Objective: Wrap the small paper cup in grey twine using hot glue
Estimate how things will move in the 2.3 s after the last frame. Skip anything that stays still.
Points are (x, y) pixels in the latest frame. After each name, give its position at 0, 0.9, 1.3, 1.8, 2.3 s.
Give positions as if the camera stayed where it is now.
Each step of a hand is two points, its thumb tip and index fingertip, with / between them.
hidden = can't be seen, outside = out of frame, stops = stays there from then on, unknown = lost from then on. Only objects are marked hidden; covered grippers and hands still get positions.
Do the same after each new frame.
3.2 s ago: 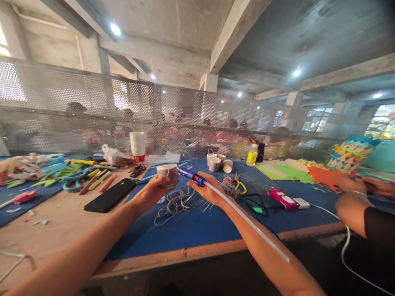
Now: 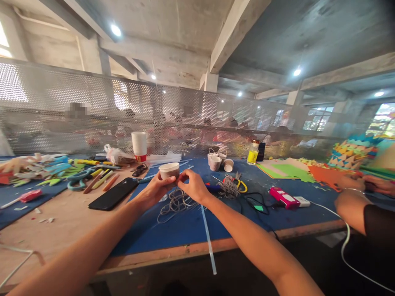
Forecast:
right hand: (178, 182)/(180, 181) (185, 169)/(188, 171) stops

